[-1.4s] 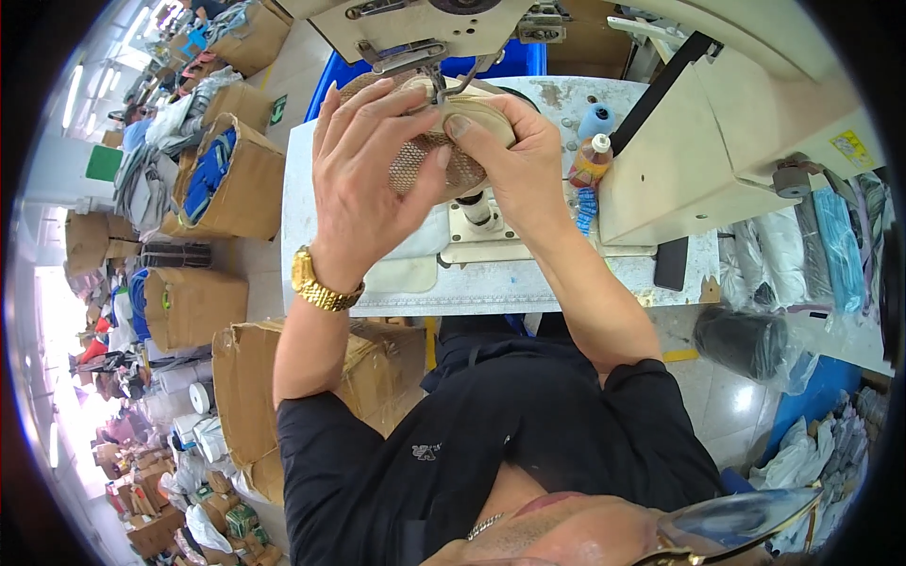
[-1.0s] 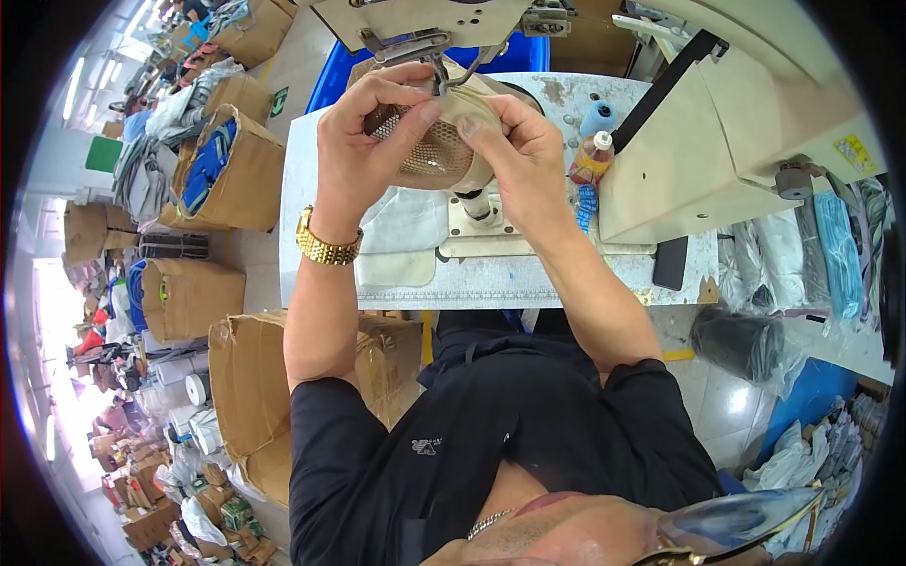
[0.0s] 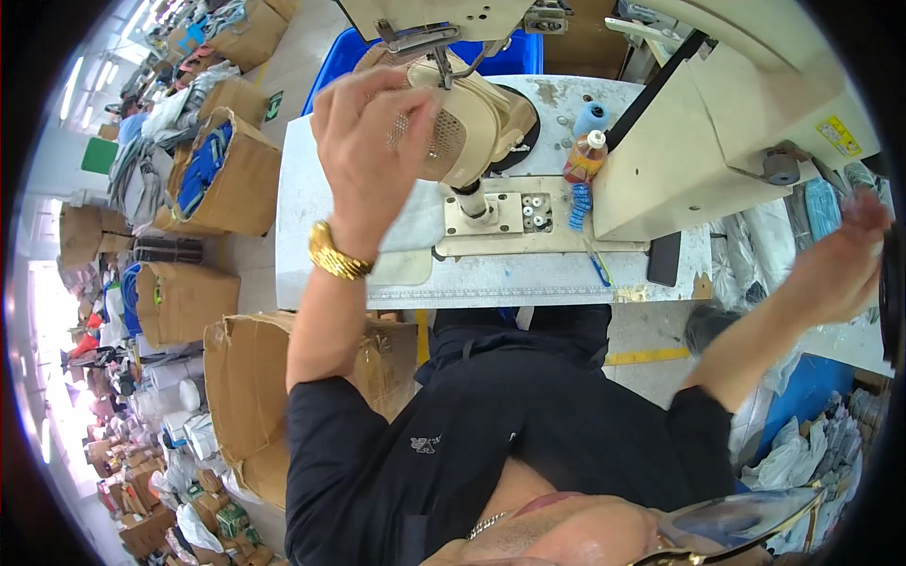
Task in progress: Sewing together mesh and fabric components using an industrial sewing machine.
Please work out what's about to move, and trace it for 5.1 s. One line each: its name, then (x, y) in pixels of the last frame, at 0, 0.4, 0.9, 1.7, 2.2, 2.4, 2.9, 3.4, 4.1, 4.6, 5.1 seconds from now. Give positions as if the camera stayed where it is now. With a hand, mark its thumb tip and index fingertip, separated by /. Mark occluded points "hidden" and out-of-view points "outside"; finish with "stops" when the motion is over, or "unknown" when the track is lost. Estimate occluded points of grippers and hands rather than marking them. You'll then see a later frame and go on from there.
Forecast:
beige mesh pouch with fabric trim: (450, 127) (446, 120) (458, 107) (447, 102) (440, 106) (437, 107) (430, 123) (428, 142) (429, 168) (427, 159) (421, 154)
left hand: (441, 114)/(428, 93) (446, 106)/(438, 80) (450, 84)/(439, 70) (437, 101)/(435, 69) (436, 90)/(432, 72) (439, 87)/(434, 70) (443, 81)/(431, 75) (441, 95)/(419, 87) (442, 124)/(437, 83) (448, 138)/(446, 93) (448, 114)/(440, 74)
right hand: (874, 236)/(863, 190) (464, 132)/(454, 131) (445, 134)/(439, 142) (452, 119)/(445, 126) (447, 114)/(446, 121) (446, 115)/(446, 123) (452, 102)/(454, 114) (437, 168)/(441, 160) (448, 181)/(440, 152) (452, 169)/(445, 143) (451, 147)/(441, 123)

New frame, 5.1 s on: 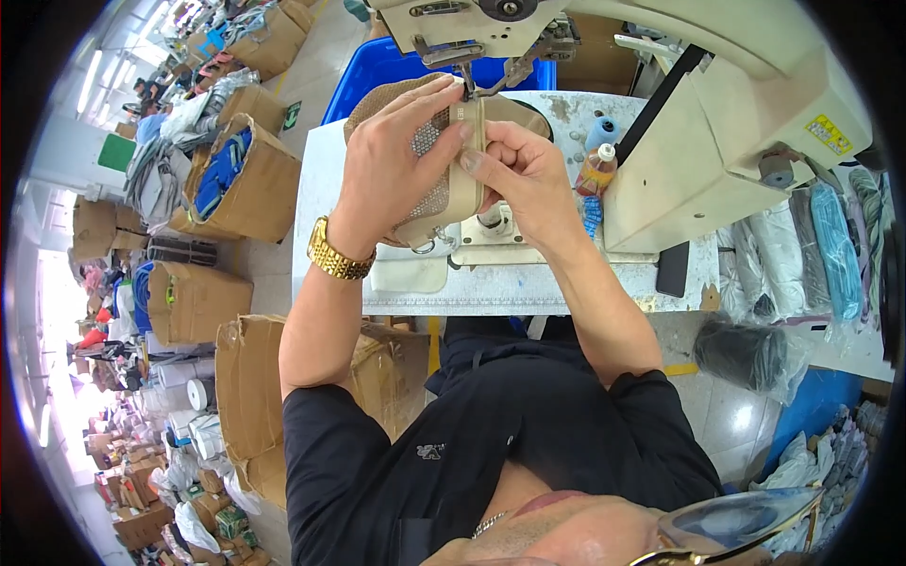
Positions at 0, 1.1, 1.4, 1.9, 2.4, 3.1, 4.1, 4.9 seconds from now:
beige mesh pouch with fabric trim: (439, 163) (433, 148) (436, 146) (435, 142) (436, 152) (424, 174) (474, 189) (453, 181)
left hand: (464, 126)/(457, 89) (460, 130)/(457, 85) (454, 147)/(459, 102) (459, 132)/(461, 89) (458, 120)/(454, 84) (448, 109)/(455, 77) (513, 162)/(451, 80) (494, 142)/(468, 83)
right hand: (466, 157)/(458, 135) (469, 140)/(457, 133) (474, 141)/(462, 135) (473, 136)/(463, 133) (465, 138)/(457, 141) (467, 120)/(469, 149) (501, 109)/(482, 113) (508, 109)/(505, 94)

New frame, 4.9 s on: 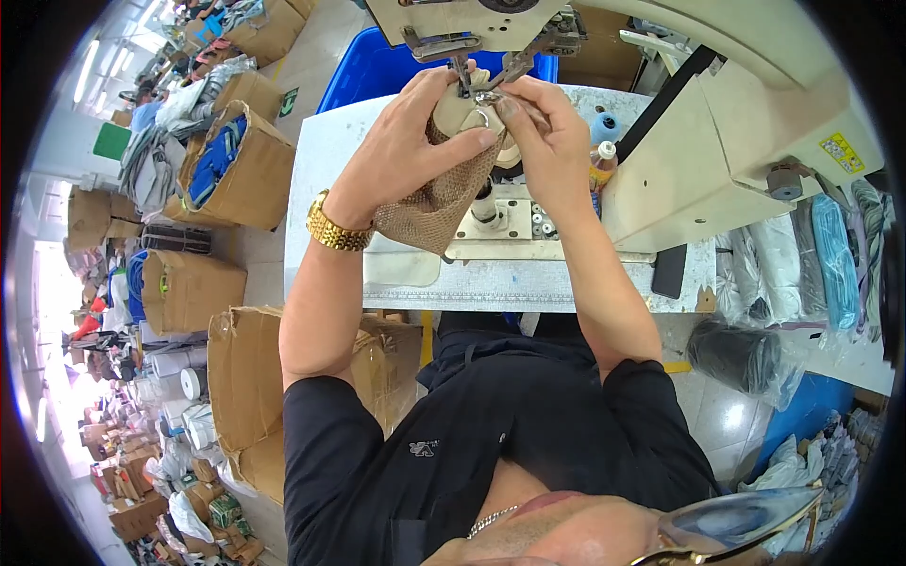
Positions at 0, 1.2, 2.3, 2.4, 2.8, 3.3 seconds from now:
beige mesh pouch with fabric trim: (446, 177) (441, 156) (470, 154) (468, 154) (467, 157) (444, 150)
left hand: (490, 137)/(464, 75) (480, 126)/(477, 82) (461, 121)/(435, 115) (458, 122)/(435, 116) (453, 121)/(439, 105) (441, 104)/(437, 83)
right hand: (505, 103)/(503, 87) (866, 186)/(866, 172) (483, 99)/(465, 104) (477, 98)/(459, 103) (475, 101)/(463, 112) (474, 95)/(458, 99)

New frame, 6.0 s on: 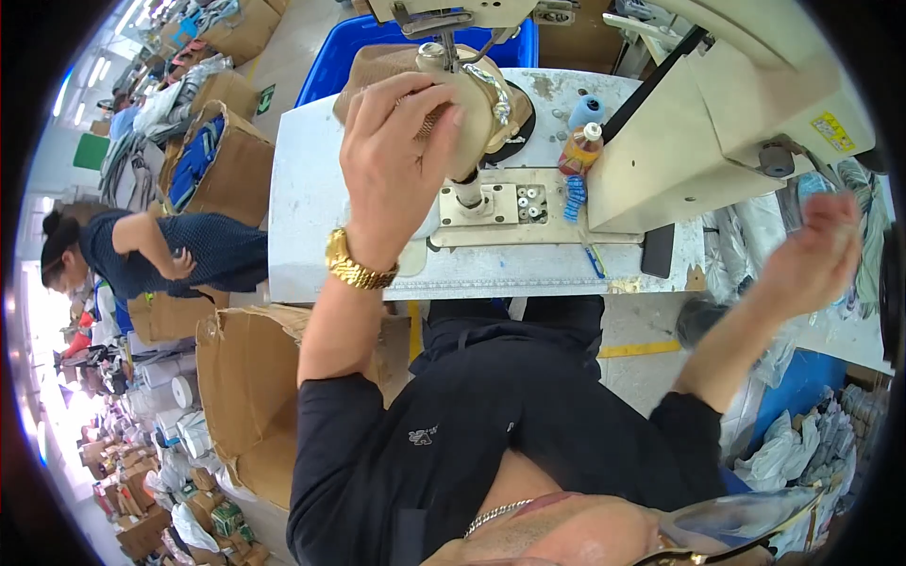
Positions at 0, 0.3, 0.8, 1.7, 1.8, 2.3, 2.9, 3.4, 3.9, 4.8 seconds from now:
beige mesh pouch with fabric trim: (456, 113) (457, 106) (451, 96) (445, 97) (446, 100) (440, 112) (434, 118) (411, 148) (406, 151) (406, 135)
left hand: (436, 94)/(425, 72) (444, 96)/(445, 74) (443, 98)/(442, 68) (444, 80)/(433, 62) (445, 80)/(430, 68) (444, 72)/(428, 68) (446, 70)/(426, 68) (443, 104)/(444, 79) (444, 100)/(443, 65) (447, 112)/(441, 65)
right hand: (832, 196)/(837, 179) (492, 74)/(506, 83) (434, 126)/(461, 157) (445, 103)/(450, 124) (448, 102)/(453, 126) (449, 97)/(456, 114) (456, 91)/(463, 116) (449, 149)/(458, 102) (454, 134)/(457, 92) (463, 121)/(451, 97)

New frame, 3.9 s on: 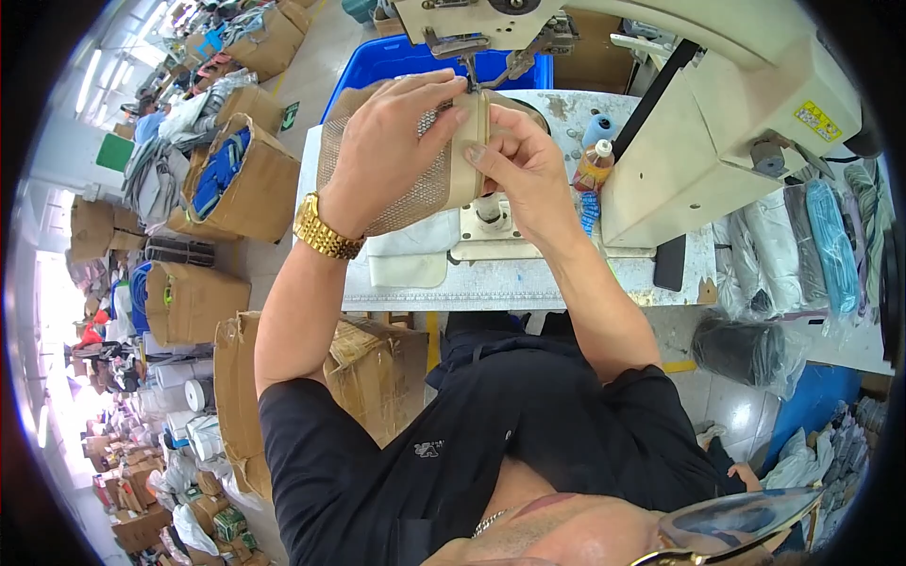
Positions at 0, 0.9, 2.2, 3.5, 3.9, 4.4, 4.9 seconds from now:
beige mesh pouch with fabric trim: (428, 163) (428, 148) (425, 148) (434, 165) (447, 169) (456, 177) (471, 179)
left hand: (461, 117)/(460, 85) (464, 128)/(458, 86) (458, 131)/(460, 90) (452, 94)/(460, 67) (454, 91)/(469, 76) (453, 84)/(465, 71) (504, 152)/(462, 75)
right hand: (470, 147)/(473, 110) (478, 136)/(468, 115) (479, 118)/(472, 114) (465, 129)/(470, 127) (468, 133)/(469, 146) (476, 119)/(479, 131) (483, 111)/(481, 121)

